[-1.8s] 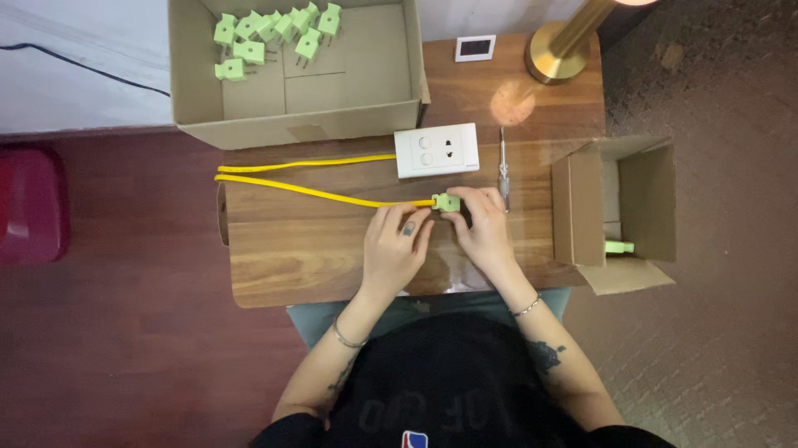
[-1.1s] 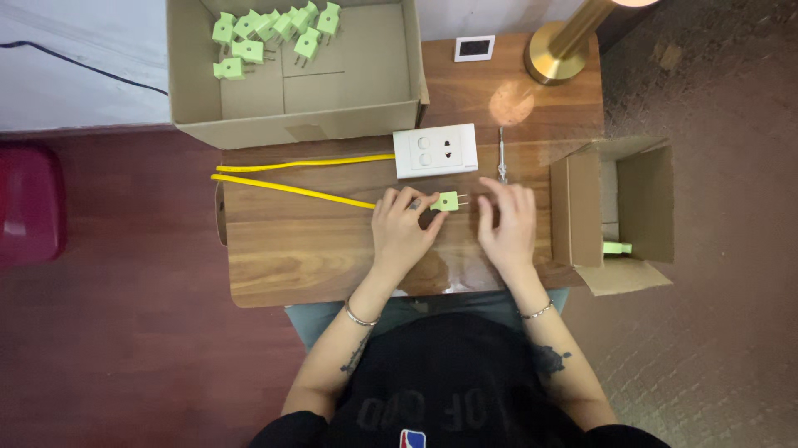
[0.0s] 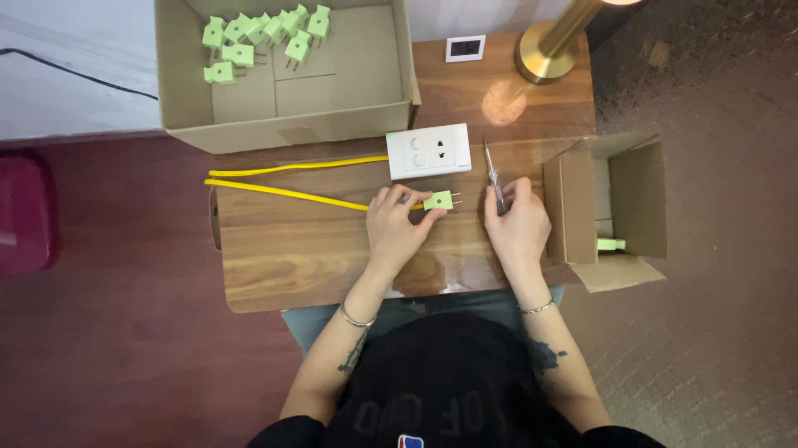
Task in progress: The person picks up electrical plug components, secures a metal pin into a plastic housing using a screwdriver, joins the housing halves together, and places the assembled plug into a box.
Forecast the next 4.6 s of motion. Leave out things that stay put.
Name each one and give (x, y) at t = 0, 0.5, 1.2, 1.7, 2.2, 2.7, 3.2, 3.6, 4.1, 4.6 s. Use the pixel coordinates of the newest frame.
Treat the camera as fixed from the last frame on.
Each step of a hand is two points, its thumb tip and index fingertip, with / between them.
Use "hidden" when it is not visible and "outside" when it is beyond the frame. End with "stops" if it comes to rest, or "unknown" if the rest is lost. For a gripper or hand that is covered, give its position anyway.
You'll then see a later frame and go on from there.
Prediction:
clear-handled screwdriver: (494, 177) (514, 191) (459, 179) (456, 181) (461, 185) (457, 194) (451, 194) stops
right hand: (490, 193)/(507, 195) (495, 185)/(513, 184) (440, 178)/(462, 170) (435, 184)/(457, 177) (440, 188)/(455, 178) (457, 195)/(439, 193) (442, 198)/(442, 189) (431, 215)/(439, 186) (453, 188)/(432, 189) (434, 202)/(441, 186)

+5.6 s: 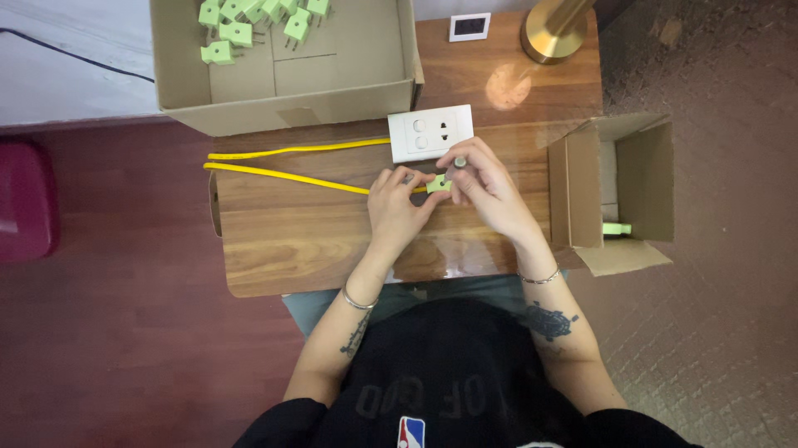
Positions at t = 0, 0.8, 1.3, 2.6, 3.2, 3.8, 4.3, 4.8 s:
clear-handled screwdriver: (455, 168) (454, 169) (459, 169) (456, 163) (459, 169) (516, 154) (503, 144) (505, 146)
right hand: (455, 169)/(442, 165) (465, 165)/(442, 162) (443, 177)/(453, 164) (453, 169)/(443, 143) (445, 174)/(449, 159) (512, 161)/(520, 161) (503, 173)/(497, 164) (468, 181)/(461, 168)

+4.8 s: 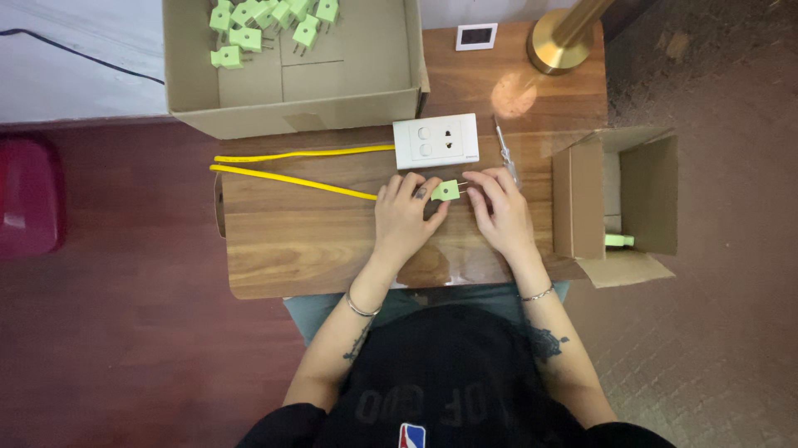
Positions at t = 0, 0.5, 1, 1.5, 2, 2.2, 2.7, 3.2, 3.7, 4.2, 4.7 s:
green plug housing cover: (446, 190) (446, 203) (446, 203) (445, 203) (446, 203) (446, 203) (461, 180) (457, 182) (454, 184) (456, 183) (464, 178)
metal plug pin: (463, 183) (462, 197) stops
metal plug pin: (464, 190) (462, 206) stops
left hand: (444, 205)/(439, 185) (445, 219)/(439, 197) (440, 220)/(441, 198) (423, 210)/(423, 208) stops
right hand: (471, 190)/(463, 176) (475, 191)/(464, 180) (449, 213)/(451, 195) (449, 214)/(449, 194) (450, 215)/(450, 194) (451, 216)/(450, 194) (469, 191)/(467, 170) (470, 190)/(460, 175) (470, 191)/(458, 180) (467, 189)/(459, 182) (471, 190)/(467, 180)

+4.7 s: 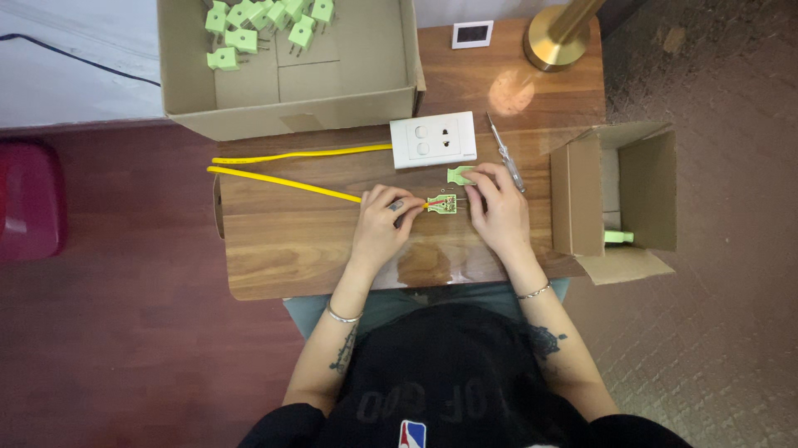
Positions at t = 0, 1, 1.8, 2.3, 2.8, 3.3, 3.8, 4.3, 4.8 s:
left hand: (422, 209)/(422, 208) (421, 210)/(423, 207) (421, 209)/(423, 206) (421, 210)/(423, 207) (420, 209)/(423, 206) (421, 209)/(422, 207) (421, 209)/(423, 206) (419, 211)/(423, 207) (403, 210)/(403, 206)
right hand: (468, 187)/(464, 178) (462, 201)/(461, 199) (472, 197)/(471, 194) (461, 211)/(462, 205) (461, 213)/(461, 210) (470, 200)/(471, 200) (467, 202)/(467, 197) (452, 214)/(454, 195) (452, 213)/(454, 194)

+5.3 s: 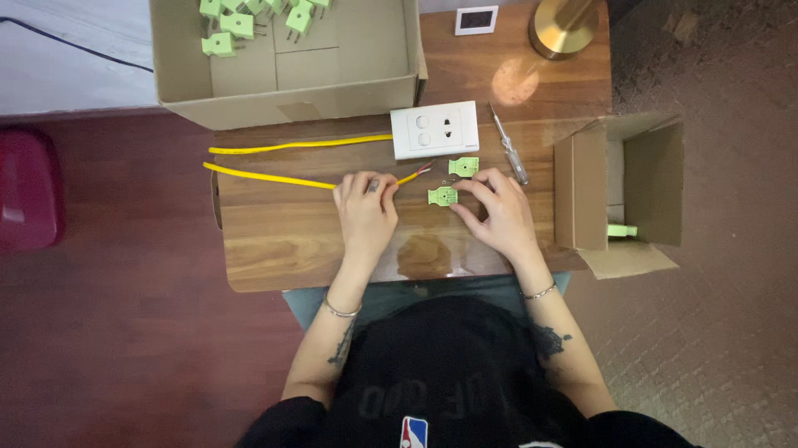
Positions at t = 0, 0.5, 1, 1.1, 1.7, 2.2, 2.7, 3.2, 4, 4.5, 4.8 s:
left hand: (395, 185)/(394, 187) (425, 169)/(425, 171) (411, 174)/(413, 170) (411, 174)/(412, 169) (416, 185)/(415, 173) (398, 178)/(394, 172) (434, 202)/(427, 186) (444, 210)/(436, 190) stops
right hand: (454, 206)/(455, 187) (453, 206)/(455, 186) (452, 206)/(455, 187) (453, 206)/(455, 187) (452, 206)/(455, 187) (453, 207)/(455, 187) (455, 206)/(456, 188) (368, 407)/(334, 414) (441, 421)/(410, 434) (475, 194)/(473, 188) (475, 189)/(476, 186)

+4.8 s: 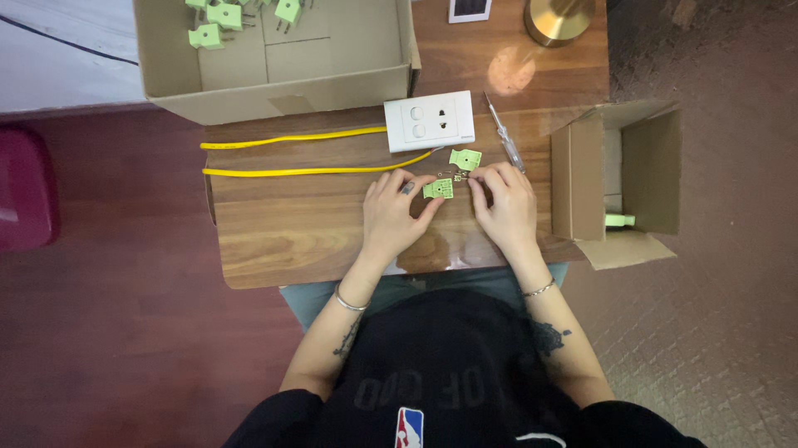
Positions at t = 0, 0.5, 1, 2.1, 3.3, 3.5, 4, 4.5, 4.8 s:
metal plug pin: (463, 174) (463, 174) (463, 174) (460, 178) (453, 184) stops
metal plug pin: (461, 178) (461, 180) (454, 192) (456, 192) (455, 195) (456, 194) (453, 195) hidden hidden
right hand: (472, 182)/(472, 179) (470, 184)/(471, 184) (458, 194)/(460, 192) (469, 183)/(463, 180) (464, 183)/(460, 185) (462, 184)/(458, 185) (457, 189)/(454, 188) (452, 192)/(451, 187) (451, 193)/(451, 187)

